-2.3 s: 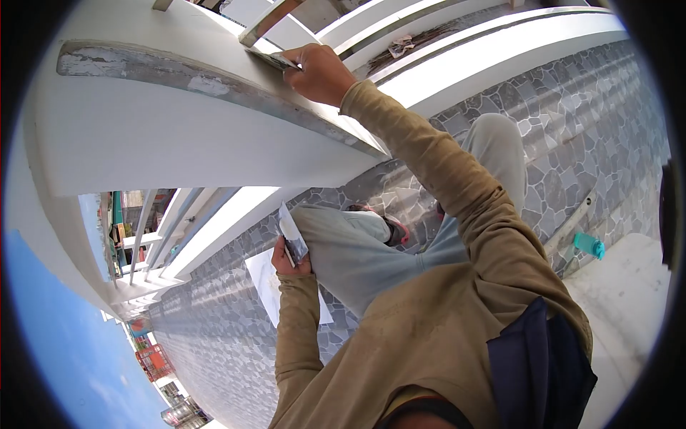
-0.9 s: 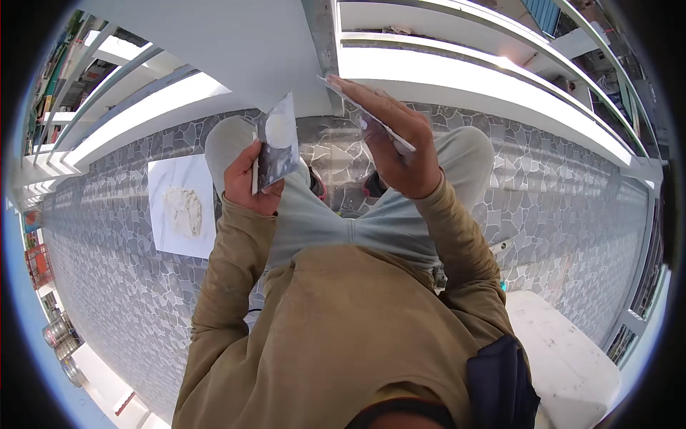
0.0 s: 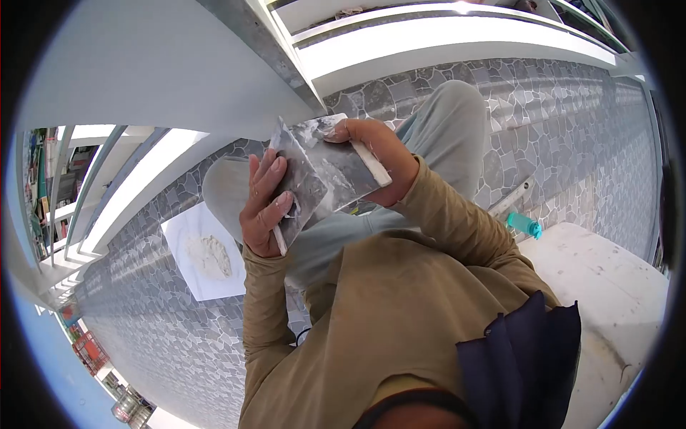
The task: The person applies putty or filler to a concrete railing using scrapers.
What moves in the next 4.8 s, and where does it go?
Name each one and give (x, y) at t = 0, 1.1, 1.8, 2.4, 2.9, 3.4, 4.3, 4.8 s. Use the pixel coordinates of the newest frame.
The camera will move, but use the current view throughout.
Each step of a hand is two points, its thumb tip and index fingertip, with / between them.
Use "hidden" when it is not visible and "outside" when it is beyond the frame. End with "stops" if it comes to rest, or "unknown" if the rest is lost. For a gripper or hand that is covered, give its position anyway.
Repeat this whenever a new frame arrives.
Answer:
metal scraper with a blob of white putty: (297, 184) (303, 153) (239, 217) (231, 213) (233, 208) stops
putty-smeared flat metal scraper: (343, 159) (371, 119) outside (283, 2) (275, 18) (298, 1) (287, 5) outside
left hand: (294, 204)/(297, 195) (279, 134)/(297, 116) (223, 217)/(232, 203) (215, 215)/(225, 206) stops
right hand: (342, 122)/(328, 129) (391, 136)/(365, 126) (323, 4)/(324, 1) (300, 13)/(295, 5) (292, 34)/(281, 17) (313, 14)/(307, 5) outside outside

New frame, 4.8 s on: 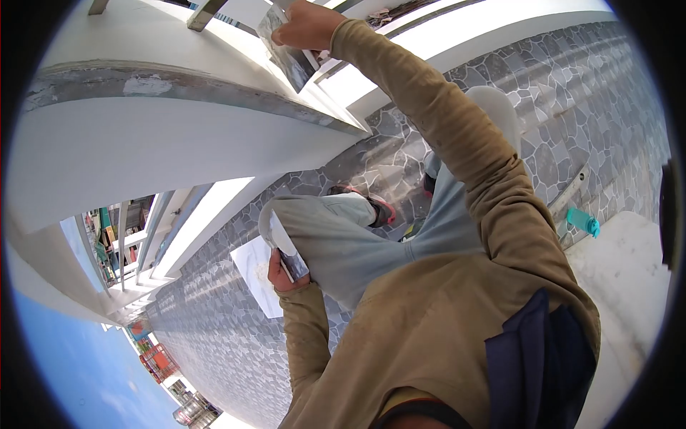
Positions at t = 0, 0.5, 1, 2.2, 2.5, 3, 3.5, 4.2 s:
putty-smeared flat metal scraper: (287, 48) (276, 53) (274, 58) (270, 56) (245, 63) (309, 44) (288, 50) (295, 97)
right hand: (283, 39)/(291, 38) (262, 31)/(266, 39) (252, 37)/(261, 45) (252, 42)/(257, 46) (263, 80)/(266, 73) (327, 50)/(326, 47) (308, 55)/(296, 50) (320, 111)/(299, 93)

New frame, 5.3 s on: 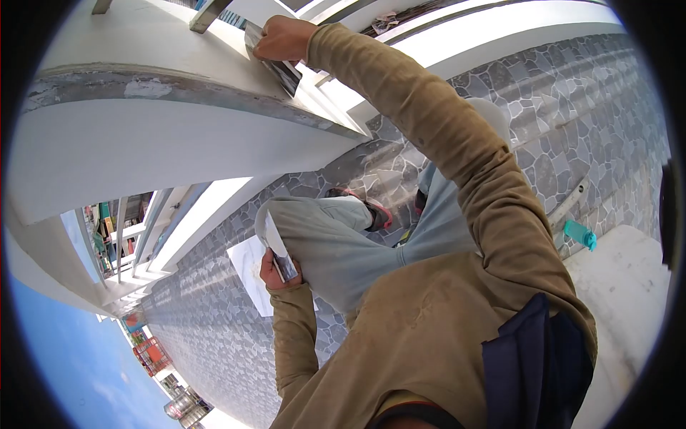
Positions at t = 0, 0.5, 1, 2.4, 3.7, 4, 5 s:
putty-smeared flat metal scraper: (273, 60) (287, 45) (277, 56) (326, 57) (239, 71) (282, 52) (281, 69)
right hand: (261, 53)/(270, 56) (283, 29)/(289, 32) (265, 35)/(265, 39) (329, 64)/(330, 70) (265, 89)/(253, 72) (308, 78)/(299, 67) (298, 80)/(291, 72)

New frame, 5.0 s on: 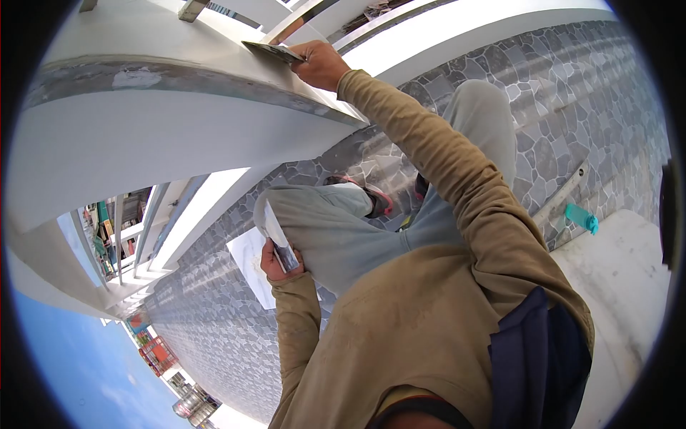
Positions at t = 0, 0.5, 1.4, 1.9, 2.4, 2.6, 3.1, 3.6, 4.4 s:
putty-smeared flat metal scraper: (274, 55) (271, 91) (295, 70) (266, 38) (256, 88) (279, 117) (265, 61) (269, 64) (234, 54)
right hand: (292, 65)/(284, 58) (299, 109)/(282, 84) (304, 73)/(304, 75) (297, 58)/(289, 54) (279, 114)/(267, 84) (312, 126)/(297, 101) (285, 70)/(284, 71) (290, 81)/(281, 73) (233, 47)/(245, 48)

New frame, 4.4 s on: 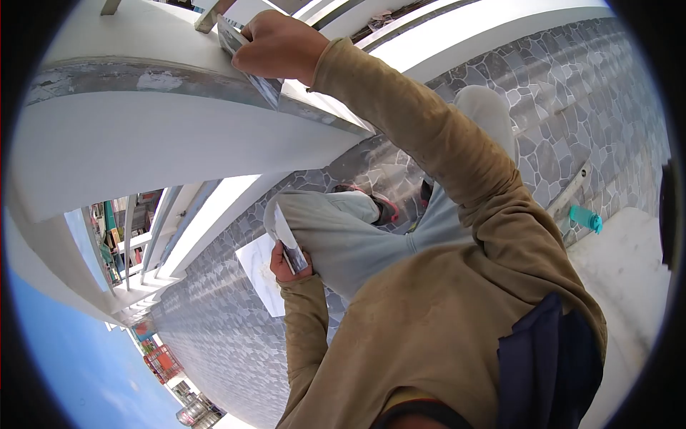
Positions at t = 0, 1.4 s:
putty-smeared flat metal scraper: (249, 62) (285, 65)
right hand: (248, 56)/(258, 58) (282, 59)/(292, 59)

